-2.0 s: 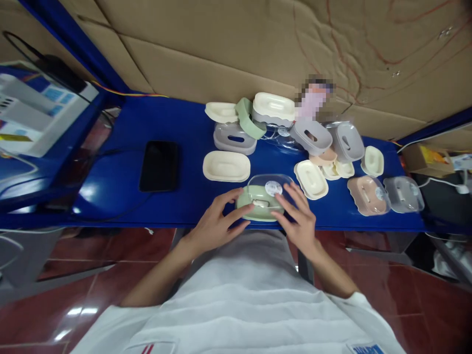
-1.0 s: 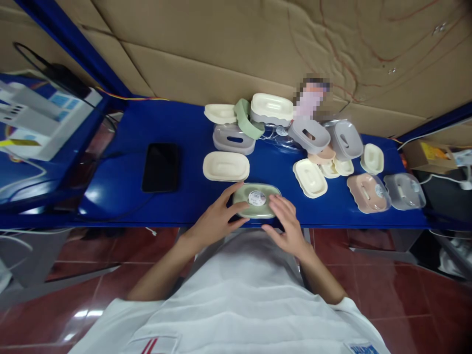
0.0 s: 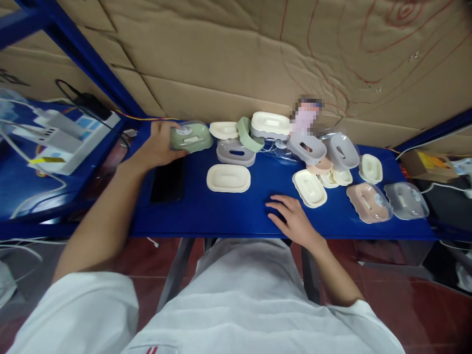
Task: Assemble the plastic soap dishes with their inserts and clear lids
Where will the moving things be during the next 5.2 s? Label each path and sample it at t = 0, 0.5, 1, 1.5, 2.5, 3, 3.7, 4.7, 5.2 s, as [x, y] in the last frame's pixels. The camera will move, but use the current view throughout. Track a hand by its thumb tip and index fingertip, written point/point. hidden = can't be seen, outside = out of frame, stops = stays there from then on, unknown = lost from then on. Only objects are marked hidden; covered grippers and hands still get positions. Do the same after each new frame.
cream soap dish base: [229, 178] [232, 184] [244, 206] hidden hidden hidden hidden hidden hidden
gray slotted insert: [236, 152] [234, 153] [256, 185] [246, 201] [246, 206] [253, 207] [254, 208] [254, 209] [242, 200]
clear lid with sticker: hidden hidden [231, 151] [231, 151] [228, 150] [232, 178] [257, 202] [256, 204] [243, 195]
left hand: [194, 152]/[178, 126] [223, 210]/[231, 204] [235, 218]/[241, 201] [235, 218]/[242, 208] [233, 168]/[236, 149] [225, 194]/[228, 178] [243, 220]/[259, 198] [241, 225]/[243, 215] [230, 215]/[233, 207]
right hand: [270, 215]/[265, 206] [250, 166]/[240, 156] [268, 198]/[264, 190] [251, 222]/[245, 211] [252, 228]/[248, 211] [262, 230]/[257, 215] [266, 226]/[262, 205] [267, 226]/[258, 211] [265, 225]/[269, 202]

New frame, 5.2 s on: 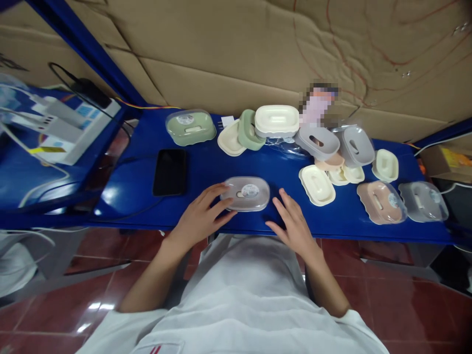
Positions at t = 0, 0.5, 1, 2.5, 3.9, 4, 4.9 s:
gray slotted insert: [245, 196] [207, 160] [201, 154] stops
clear lid with sticker: [246, 191] [208, 153] [202, 147] stops
gray slotted insert: [317, 142] [317, 142] [317, 142] [270, 183] [269, 183] [269, 182] [265, 186]
clear lid with sticker: hidden hidden hidden [350, 134] [348, 124] [349, 125] [277, 179]
left hand: [232, 210]/[236, 202] [199, 172]/[200, 161] [230, 179]/[242, 165] [257, 196]/[265, 191] [258, 195]/[259, 193] [258, 194]/[259, 193] [260, 197]/[267, 183]
right hand: [268, 222]/[273, 199] [268, 219]/[263, 202] [295, 205]/[296, 191] [277, 204]/[270, 193] [346, 122]/[361, 114] [344, 128]/[360, 118] [288, 198]/[292, 185]

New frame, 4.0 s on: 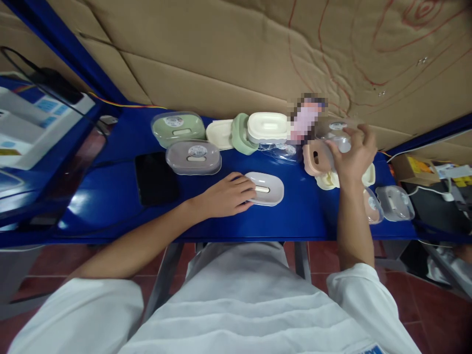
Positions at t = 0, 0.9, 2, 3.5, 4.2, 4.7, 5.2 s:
gray slotted insert: [263, 189] [259, 193] [262, 190] [176, 118] stops
clear lid with sticker: [336, 137] [272, 187] [262, 186] [174, 109] stops
cream soap dish base: [268, 125] [268, 125] [268, 125] [268, 125] [269, 125] [276, 151] [265, 186]
left hand: [252, 201]/[253, 200] [254, 204]/[262, 190] [249, 201]/[251, 192] [180, 139]/[165, 94] [245, 152]/[252, 149] [252, 177]/[256, 172] [255, 195]/[256, 190]
right hand: [332, 138]/[345, 130] [281, 204]/[285, 191] [276, 208]/[274, 193] [269, 213]/[264, 198] [279, 157]/[275, 140] [279, 171]/[279, 165] [277, 169]/[270, 162]

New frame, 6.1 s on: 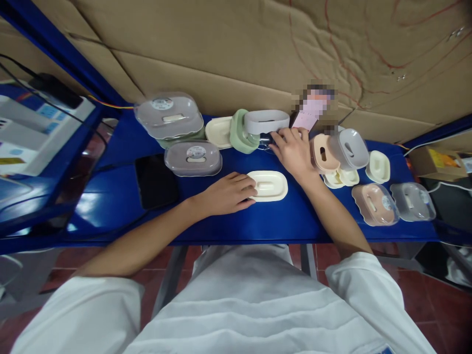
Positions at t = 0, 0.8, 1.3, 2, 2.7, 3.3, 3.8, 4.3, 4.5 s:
cream soap dish base: [267, 186] [263, 197] [264, 196] [262, 197] [256, 212] hidden hidden hidden hidden
gray slotted insert: [266, 121] [266, 121] [266, 121] [266, 121] [261, 190] [260, 199] [254, 185] stops
clear lid with sticker: [274, 143] [268, 187] [266, 186] [280, 169] [277, 170] [277, 170] [274, 164] [259, 180] [256, 183]
left hand: [253, 200]/[253, 196] [254, 205]/[259, 200] [250, 205]/[255, 197] [246, 208]/[245, 207] [247, 218]/[253, 207] [251, 216]/[252, 213] [242, 198]/[243, 192] [248, 198]/[259, 180] [249, 201]/[261, 172]
right hand: [272, 145]/[271, 132] [276, 206]/[275, 197] [278, 206]/[277, 187] [292, 170]/[288, 155] [267, 213]/[265, 207] [265, 221]/[259, 213] [276, 181]/[276, 161] [269, 199]/[263, 178] [262, 208]/[254, 186]

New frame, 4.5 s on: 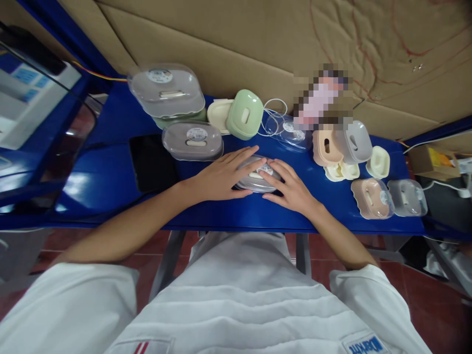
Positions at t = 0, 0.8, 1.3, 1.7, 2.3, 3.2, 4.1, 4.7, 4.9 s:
gray slotted insert: [257, 176] [259, 175] [252, 173] [185, 134] stops
clear lid with sticker: [259, 171] [260, 170] [253, 167] [184, 124] stops
small cream soap dish base: [218, 115] [218, 115] [218, 115] [218, 115] [218, 115] [262, 176] hidden hidden hidden
green slotted insert: [245, 115] [245, 115] [245, 115] [245, 115] [251, 121] [317, 186] [263, 175] [267, 172] [267, 173]
left hand: [250, 189]/[265, 160] [251, 191]/[264, 162] [242, 187]/[255, 160] [184, 154]/[178, 112] [229, 182]/[248, 168] [268, 203]/[279, 193] [249, 189]/[252, 188] [253, 184]/[256, 182] [252, 184]/[253, 184]
right hand: [264, 196]/[257, 174] [264, 192]/[256, 172] [280, 187]/[282, 156] [270, 185]/[264, 165] [245, 145]/[243, 136] [306, 206]/[311, 195] [272, 197]/[266, 185] [284, 152]/[282, 136] [282, 152]/[284, 134]

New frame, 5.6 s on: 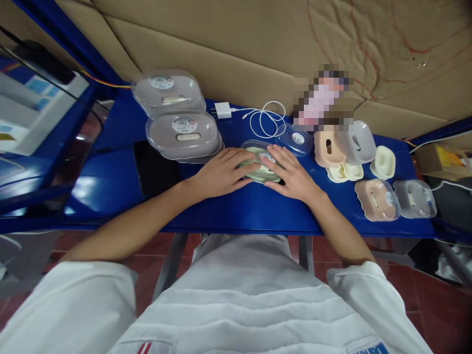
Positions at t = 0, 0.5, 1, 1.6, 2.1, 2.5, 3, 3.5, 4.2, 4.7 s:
green slotted insert: [259, 165] [258, 164] [259, 161] [241, 126] [246, 127] stops
small clear lid with sticker: [260, 156] [259, 159] [260, 156] [243, 121] [247, 123] stops
peach slotted insert: [329, 146] [329, 146] [329, 146] [329, 146] [328, 143] [298, 163] [268, 181] [270, 179] [263, 164] [266, 190]
small cream soap dish base: [337, 173] [337, 173] [337, 173] [337, 173] [337, 173] [337, 173] [339, 170] [340, 167] [262, 194] [259, 207]
left hand: [251, 178]/[260, 167] [249, 174]/[257, 167] [249, 169]/[257, 165] [251, 180]/[256, 178] [253, 185]/[262, 182] [255, 186]/[271, 179] [254, 193]/[257, 190] [256, 189]/[261, 184] [251, 182]/[254, 177] [252, 201]/[253, 200]
right hand: [264, 181]/[257, 158] [262, 180]/[257, 159] [262, 178]/[259, 158] [247, 143]/[249, 120] [305, 160]/[315, 143] [303, 189]/[299, 178] [345, 176]/[352, 170] [352, 183]/[351, 182] [313, 187]/[308, 178] [267, 214]/[266, 198]

